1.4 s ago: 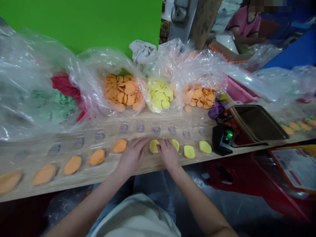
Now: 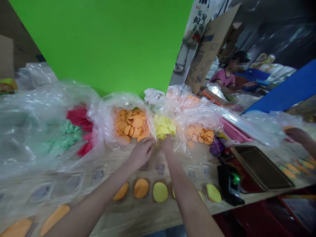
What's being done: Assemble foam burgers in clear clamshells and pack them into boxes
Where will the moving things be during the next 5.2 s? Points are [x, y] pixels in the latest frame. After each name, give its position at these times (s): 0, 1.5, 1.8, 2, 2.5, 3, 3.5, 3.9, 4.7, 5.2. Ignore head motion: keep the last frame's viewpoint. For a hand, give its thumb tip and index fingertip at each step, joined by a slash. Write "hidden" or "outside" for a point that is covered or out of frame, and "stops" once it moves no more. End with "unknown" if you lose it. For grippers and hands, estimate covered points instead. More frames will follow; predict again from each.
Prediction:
yellow foam cheese slice: hidden hidden [133, 180] [117, 192] [118, 191] stops
yellow foam cheese slice: hidden hidden hidden hidden hidden hidden outside [52, 225] [39, 227] [54, 221]
yellow foam cheese slice: hidden [113, 218] [104, 226] [85, 215] [77, 214] [52, 225] outside outside outside outside
left hand: [152, 147]/[158, 144] [114, 226]/[121, 215] outside/[113, 213] [79, 235]/[89, 202] [73, 225]/[79, 202] [44, 234]/[49, 221] outside/[34, 228] outside outside outside/[11, 236]

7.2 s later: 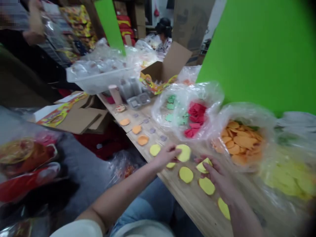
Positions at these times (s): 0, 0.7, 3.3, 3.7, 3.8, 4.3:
yellow foam cheese slice: [183, 153] [148, 140] hidden [149, 148] stops
yellow foam cheese slice: [204, 165] [175, 155] [135, 126] stops
yellow foam cheese slice: hidden hidden hidden [178, 155] [142, 132] [123, 119]
left hand: [181, 148]/[180, 149] [143, 145]/[145, 137] [149, 135]/[153, 132] [175, 147]/[177, 145] [143, 127]/[145, 126] [124, 118]/[125, 115]
right hand: [205, 162]/[202, 157] [167, 144]/[168, 148] unknown

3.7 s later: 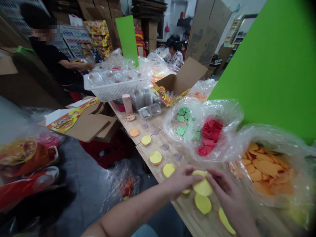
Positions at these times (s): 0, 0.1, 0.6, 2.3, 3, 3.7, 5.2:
yellow foam cheese slice: [202, 183] [159, 149] [135, 130] [138, 128] [138, 128] [138, 128] hidden
bunch of red foam tomato slices: hidden hidden hidden [214, 128] [216, 128] [224, 142] outside
left hand: [199, 173]/[198, 169] [160, 143]/[160, 142] [136, 129]/[137, 126] [215, 126]/[210, 122] [221, 131]/[217, 124] [228, 144]/[228, 143] outside
right hand: [211, 178]/[210, 169] [205, 175]/[204, 167] [206, 197]/[203, 192] [258, 180]/[249, 176] [253, 190]/[244, 187] [269, 189]/[255, 181] outside

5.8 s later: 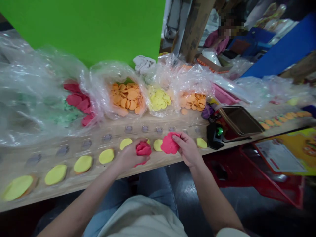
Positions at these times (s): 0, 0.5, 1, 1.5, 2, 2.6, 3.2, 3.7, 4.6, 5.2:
bunch of red foam tomato slices: [143, 149] [173, 158] [196, 151] [197, 149] [188, 146] [184, 149] [173, 154] [172, 154] [169, 153] [165, 148]
red foam tomato slice: [170, 143] [203, 140] stops
red foam tomato slice: hidden hidden hidden hidden hidden hidden [199, 142] [189, 147] stops
left hand: [150, 159]/[148, 142] [182, 160]/[179, 148] [206, 156]/[206, 141] [208, 155]/[208, 142] [193, 143]/[193, 145] [192, 153]/[190, 143] [181, 157]/[180, 149] unknown
right hand: [174, 137]/[172, 136] [210, 138]/[210, 135] [214, 152]/[212, 143] [214, 152]/[211, 141] [210, 155]/[204, 144] [192, 144]/[190, 139] [200, 143]/[200, 140] [197, 149]/[197, 144] [174, 154]/[174, 145] [173, 154]/[170, 150]

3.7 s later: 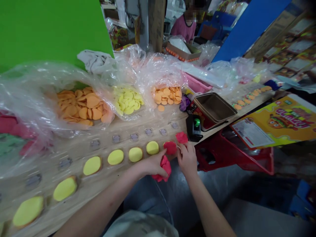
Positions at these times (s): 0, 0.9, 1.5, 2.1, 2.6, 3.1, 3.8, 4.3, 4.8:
bunch of red foam tomato slices: [145, 166] [142, 166] [136, 162] [137, 181] [139, 178] [141, 175] [122, 179] [108, 193] [119, 185]
right hand: [176, 150]/[176, 143] [148, 165]/[148, 153] [146, 167]/[142, 163] [154, 142]/[153, 140] [154, 143]/[151, 143] [160, 157]/[155, 147] [134, 164]/[135, 164] [134, 154]/[132, 147] [138, 164]/[137, 153]

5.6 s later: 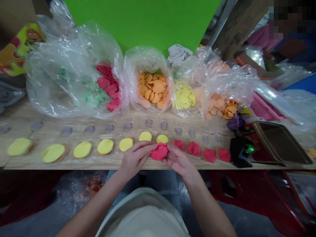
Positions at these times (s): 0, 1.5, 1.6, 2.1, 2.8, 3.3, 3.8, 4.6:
bunch of red foam tomato slices: [159, 152] [152, 160] [151, 159] [140, 156] [132, 170] [130, 156] [122, 154] [92, 150]
red foam tomato slice: hidden hidden hidden [149, 146] [144, 137] [143, 136] [143, 136] hidden
left hand: [151, 151]/[155, 145] [157, 155]/[157, 136] [157, 155]/[158, 137] [141, 143]/[145, 137] [140, 156]/[140, 139] [132, 154]/[136, 137] [117, 151]/[122, 146] [83, 148]/[87, 140]

